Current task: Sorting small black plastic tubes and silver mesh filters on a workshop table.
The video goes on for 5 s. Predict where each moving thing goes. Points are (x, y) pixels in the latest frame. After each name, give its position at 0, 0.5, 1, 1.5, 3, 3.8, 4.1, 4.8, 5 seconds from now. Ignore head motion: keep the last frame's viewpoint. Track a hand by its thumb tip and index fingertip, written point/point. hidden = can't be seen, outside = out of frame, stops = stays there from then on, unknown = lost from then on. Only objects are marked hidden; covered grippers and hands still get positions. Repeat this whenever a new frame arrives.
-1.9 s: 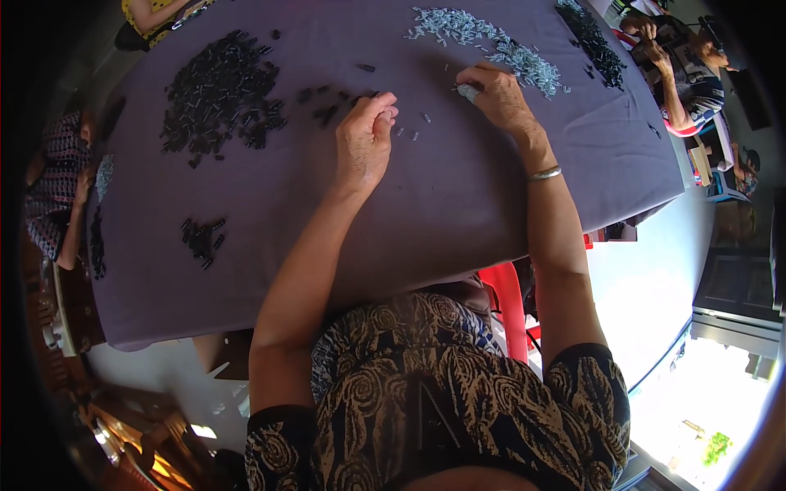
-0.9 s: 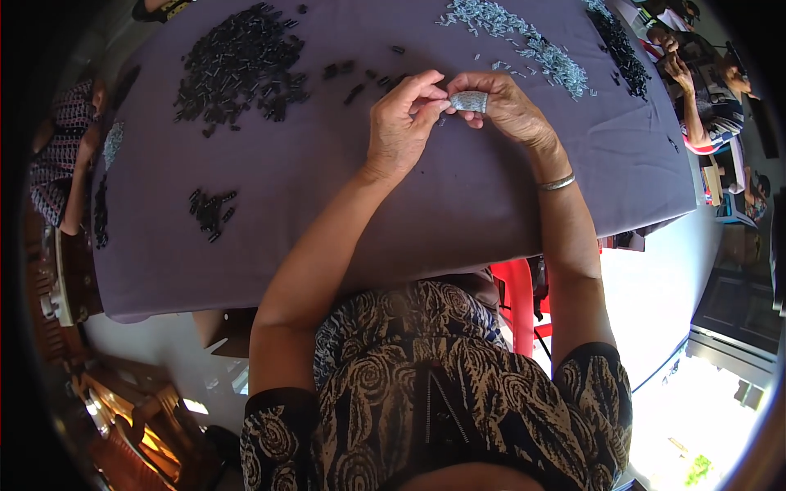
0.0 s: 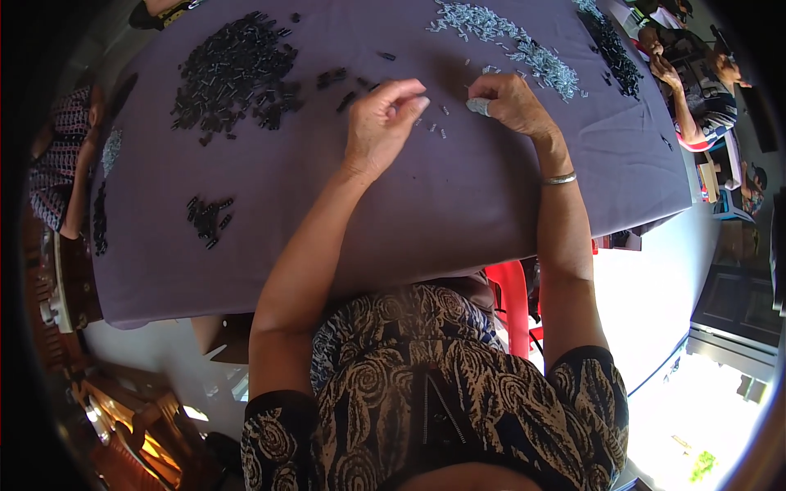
small black plastic tube: hidden hidden (414, 86) (376, 117) (385, 128) (291, 106) (274, 108) (319, 104) (335, 109)
small black plastic cap: hidden hidden hidden hidden hidden hidden (369, 82) (337, 95) (339, 102)
left hand: (425, 103)/(423, 89) (296, 114)/(296, 101) (359, 129)/(358, 115) (376, 128)/(377, 113) (383, 137)/(389, 124) (291, 110)/(290, 101) (273, 110)/(271, 104) (319, 111)/(318, 101) (334, 115)/(335, 104)
right hand: (478, 98)/(477, 92) (459, 71)/(464, 73) (421, 90)/(422, 83) (382, 128)/(386, 112) (390, 116)/(386, 118) (422, 70)/(415, 77) (381, 82)/(370, 79) (342, 92)/(333, 86) (347, 91)/(338, 85)

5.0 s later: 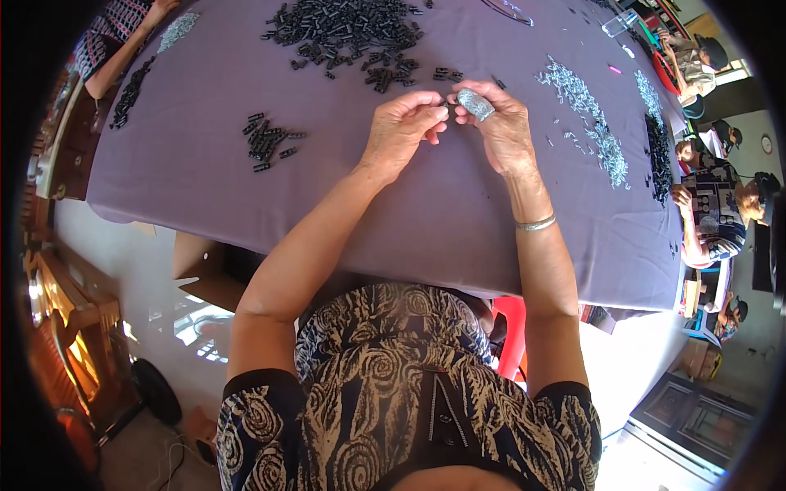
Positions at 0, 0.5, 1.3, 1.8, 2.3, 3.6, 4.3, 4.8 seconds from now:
small black plastic tube: (443, 104) (448, 111) (453, 121) (460, 129) (459, 115) (459, 115) (444, 127) (431, 128)
small black plastic cap: (452, 101) (453, 108) (457, 118) (463, 127) (463, 113) (461, 112) hidden hidden
left hand: (442, 110)/(443, 100) (447, 115)/(449, 106) (447, 119)/(456, 127) (456, 126)/(467, 133) (452, 118)/(462, 119) (455, 120)/(457, 113) (446, 115)/(465, 101) (431, 112)/(441, 126)
right hand: (465, 96)/(459, 86) (462, 103)/(455, 96) (469, 121)/(459, 108) (473, 123)/(461, 112) (473, 115)/(462, 101) (468, 101)/(468, 115) (456, 104)/(450, 147) (428, 117)/(424, 155)

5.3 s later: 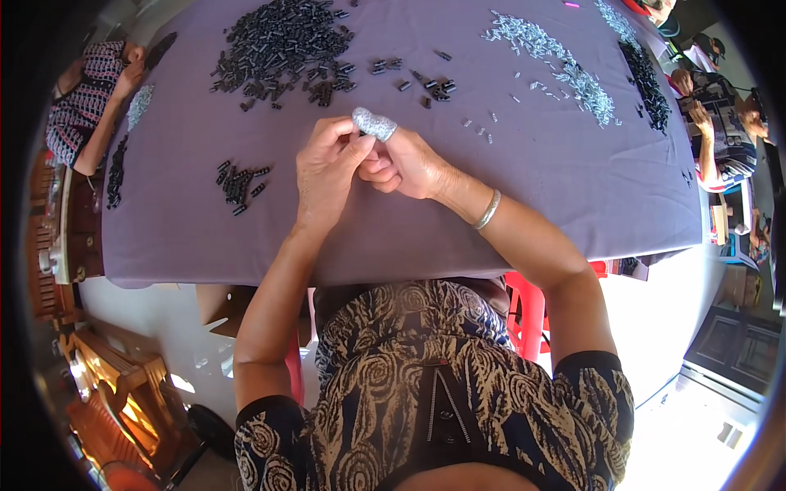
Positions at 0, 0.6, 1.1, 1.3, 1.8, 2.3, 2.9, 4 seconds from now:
small black plastic tube: (362, 133) (267, 167) stops
small black plastic tube: hidden (441, 93) (425, 93) (421, 103) (416, 104) (426, 106) (427, 110) (418, 111)
silver mesh filter: hidden hidden hidden hidden hidden (488, 128) (439, 109) (423, 112)
left hand: (366, 141)/(365, 127) (270, 167)/(262, 150) (413, 109)/(409, 89) (418, 108)/(418, 94) (414, 113)/(416, 101) (423, 112)/(421, 99) (425, 118)/(424, 105) (416, 117)/(418, 106)
right hand: (368, 106)/(380, 152) (455, 97)/(452, 92) (440, 103)/(438, 99) (427, 110)/(427, 107) (429, 98)/(421, 96) (496, 128)/(498, 127) (449, 96)/(446, 95) (438, 96)/(427, 95)

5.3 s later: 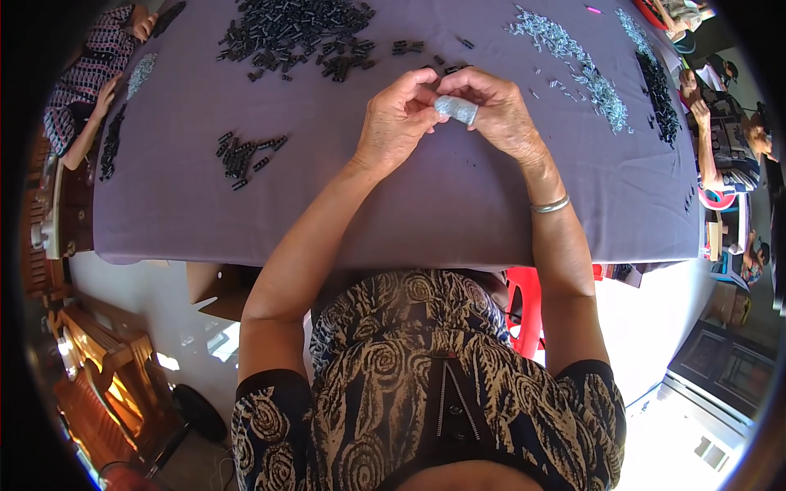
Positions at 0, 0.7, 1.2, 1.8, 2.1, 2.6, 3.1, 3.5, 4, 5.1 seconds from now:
small black plastic tube: (435, 101) (438, 98) (397, 65) (413, 76) (420, 79) (442, 96) (445, 99) (445, 100) (443, 98) hidden
small black plastic cap: hidden hidden (452, 74) (447, 72) (444, 73) (449, 90) (450, 96) (448, 98) hidden hidden
left hand: (446, 111)/(439, 79) (444, 108)/(448, 92) (401, 72)/(399, 58) (414, 82)/(413, 71) (421, 87)/(420, 75) (442, 103)/(444, 90) (444, 109)/(447, 95) (448, 110)/(449, 98) (445, 106)/(448, 99) (446, 93)/(461, 90)
right hand: (444, 100)/(444, 93) (447, 94)/(447, 91) (504, 63)/(503, 57) (452, 91)/(453, 84) (454, 86)/(449, 77) (462, 71)/(451, 75) (453, 81)/(449, 74) (449, 87)/(449, 68) (448, 81)/(447, 70) (455, 84)/(454, 128)

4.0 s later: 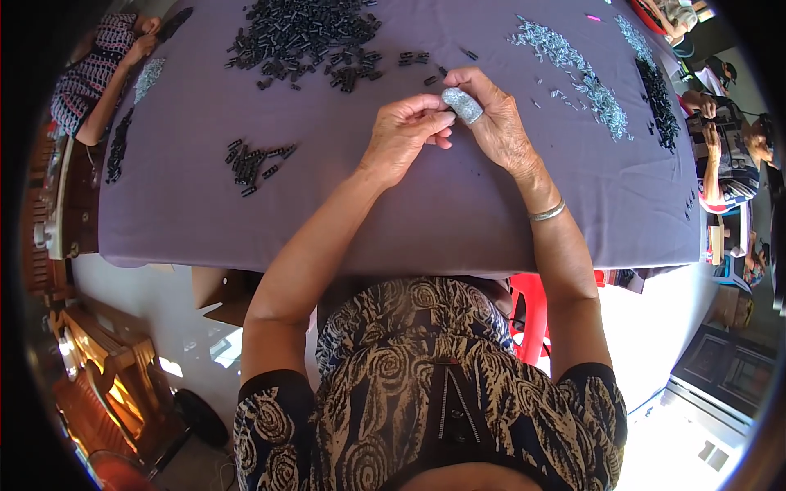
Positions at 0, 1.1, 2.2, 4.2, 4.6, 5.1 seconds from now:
small black plastic tube: (448, 109) hidden (287, 141) hidden hidden hidden
left hand: (451, 117)/(454, 110) (452, 104)/(466, 101) (296, 144)/(286, 134) (231, 123)/(230, 123) (244, 106)/(243, 87) (300, 93)/(308, 79)
right hand: (454, 93)/(453, 82) (461, 96)/(459, 139) (426, 125)/(442, 148) (404, 175)/(424, 173) (390, 173)/(418, 175) (385, 178)/(420, 171)

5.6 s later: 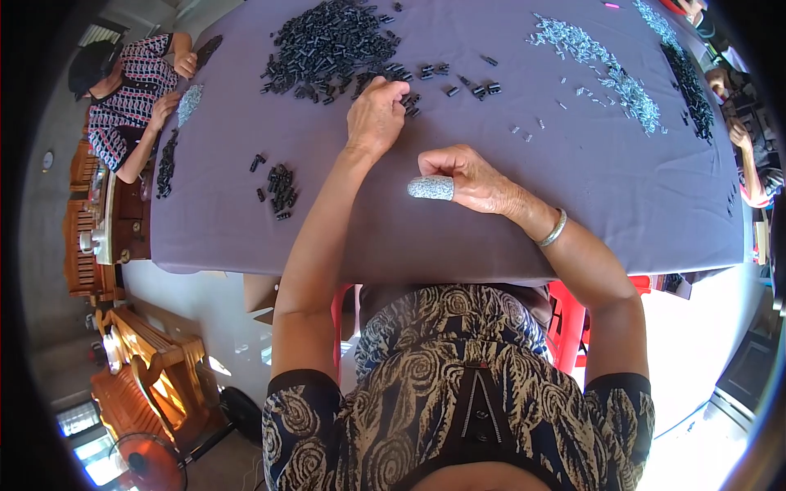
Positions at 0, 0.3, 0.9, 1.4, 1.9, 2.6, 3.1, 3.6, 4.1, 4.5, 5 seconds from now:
bunch of black plastic tubes: (408, 103) (417, 116) (417, 116) (417, 116) hidden hidden hidden hidden hidden hidden hidden
small black plastic tube: hidden (429, 160) (429, 160) (429, 160) (446, 129) (444, 125) (444, 125) hidden hidden hidden hidden
small black plastic tube: hidden hidden hidden hidden hidden (495, 88) (493, 87) (496, 88) (460, 112) (451, 114) (460, 123)
left hand: (394, 104)/(405, 93) (391, 99)/(404, 84) (384, 96)/(391, 82) (411, 155)/(416, 139) (442, 132)/(440, 127) (415, 106)/(413, 99) (427, 103)/(421, 99) (449, 116)/(444, 105) (464, 127)/(460, 103) (453, 123)/(450, 107) (462, 128)/(467, 118)
right hand: (413, 187)/(447, 179) (504, 79)/(494, 93) (529, 87)/(531, 90) (538, 87)/(525, 81) (533, 86)/(526, 84) (526, 89)/(519, 82) (516, 98)/(500, 85) (504, 99)/(505, 91) (470, 117)/(468, 109) (469, 118)/(470, 110) (518, 124)/(519, 121)

